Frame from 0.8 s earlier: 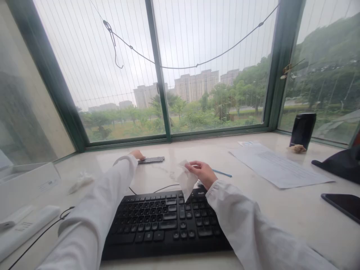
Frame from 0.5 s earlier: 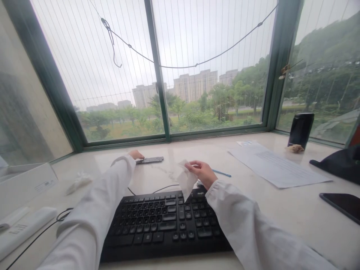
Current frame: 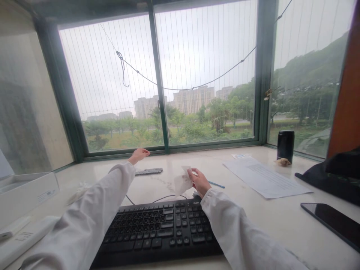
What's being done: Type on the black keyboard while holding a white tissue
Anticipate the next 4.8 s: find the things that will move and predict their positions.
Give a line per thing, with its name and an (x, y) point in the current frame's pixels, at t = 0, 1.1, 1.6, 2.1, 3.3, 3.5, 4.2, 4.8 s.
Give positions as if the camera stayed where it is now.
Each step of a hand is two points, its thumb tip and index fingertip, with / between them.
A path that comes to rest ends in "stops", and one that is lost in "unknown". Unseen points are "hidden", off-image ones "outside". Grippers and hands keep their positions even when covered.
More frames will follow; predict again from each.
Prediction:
white tissue: (183, 181) (182, 177) (180, 179) (181, 183) (178, 183) (181, 183) (181, 181) (182, 174)
small black keycap: hidden hidden hidden hidden hidden (177, 183) (176, 178) (144, 180)
left hand: (151, 154)/(149, 155) (177, 179)/(179, 177) (179, 182)/(180, 179) (178, 183)/(179, 183) (179, 186)/(177, 183) (180, 188)/(177, 184) (177, 182)/(174, 177) (146, 186)/(144, 181)
right hand: (186, 169)/(188, 171) (180, 175)/(180, 173) (179, 178)/(181, 175) (177, 182)/(178, 179) (176, 185)/(188, 182) (177, 187)/(191, 182) (179, 179)/(193, 178) (187, 176)/(189, 178)

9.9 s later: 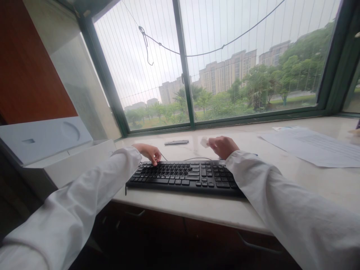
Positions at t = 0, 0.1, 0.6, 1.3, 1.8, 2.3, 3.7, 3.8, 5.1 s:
left hand: (155, 167)/(156, 163) (155, 167)/(156, 163) (156, 168)/(158, 165) (155, 168)/(157, 163) (154, 168)/(158, 162) (156, 166)/(157, 165) (156, 166)/(158, 163) (156, 166)/(159, 162) (157, 165)/(166, 162)

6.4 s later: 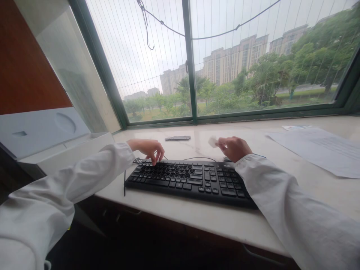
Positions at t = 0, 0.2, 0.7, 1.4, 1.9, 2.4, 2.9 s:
left hand: (155, 166)/(160, 162) (155, 166)/(158, 165) (155, 164)/(158, 164) (155, 164)/(158, 159) (149, 160)/(153, 156) (149, 159)/(153, 156) (151, 139)/(153, 140)

